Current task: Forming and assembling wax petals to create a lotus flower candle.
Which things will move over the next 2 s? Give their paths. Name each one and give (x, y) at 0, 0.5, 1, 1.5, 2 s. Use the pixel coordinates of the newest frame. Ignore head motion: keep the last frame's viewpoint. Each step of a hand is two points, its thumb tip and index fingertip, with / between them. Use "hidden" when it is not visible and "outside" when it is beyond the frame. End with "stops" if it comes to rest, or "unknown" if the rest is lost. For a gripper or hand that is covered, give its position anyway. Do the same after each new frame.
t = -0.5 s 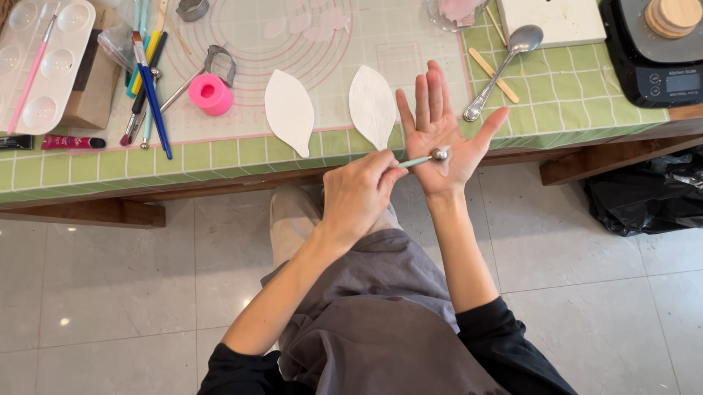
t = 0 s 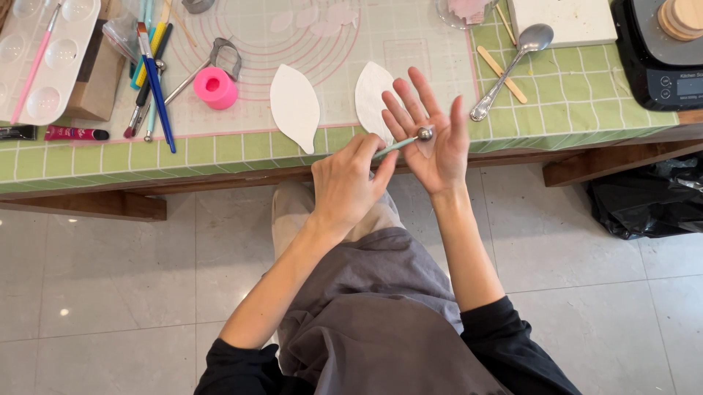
mint-handled metal ball tool: (400, 144) (399, 139) (414, 156) (416, 159) (406, 154)
left hand: (396, 154)/(379, 151) (393, 146)/(377, 152) (405, 166)/(398, 167) (397, 174)/(405, 162) (401, 169)/(399, 163)
right hand: (471, 98)/(414, 71) (431, 120)/(414, 82) (490, 106)/(413, 83) (503, 109)/(417, 87) (488, 96)/(411, 81)

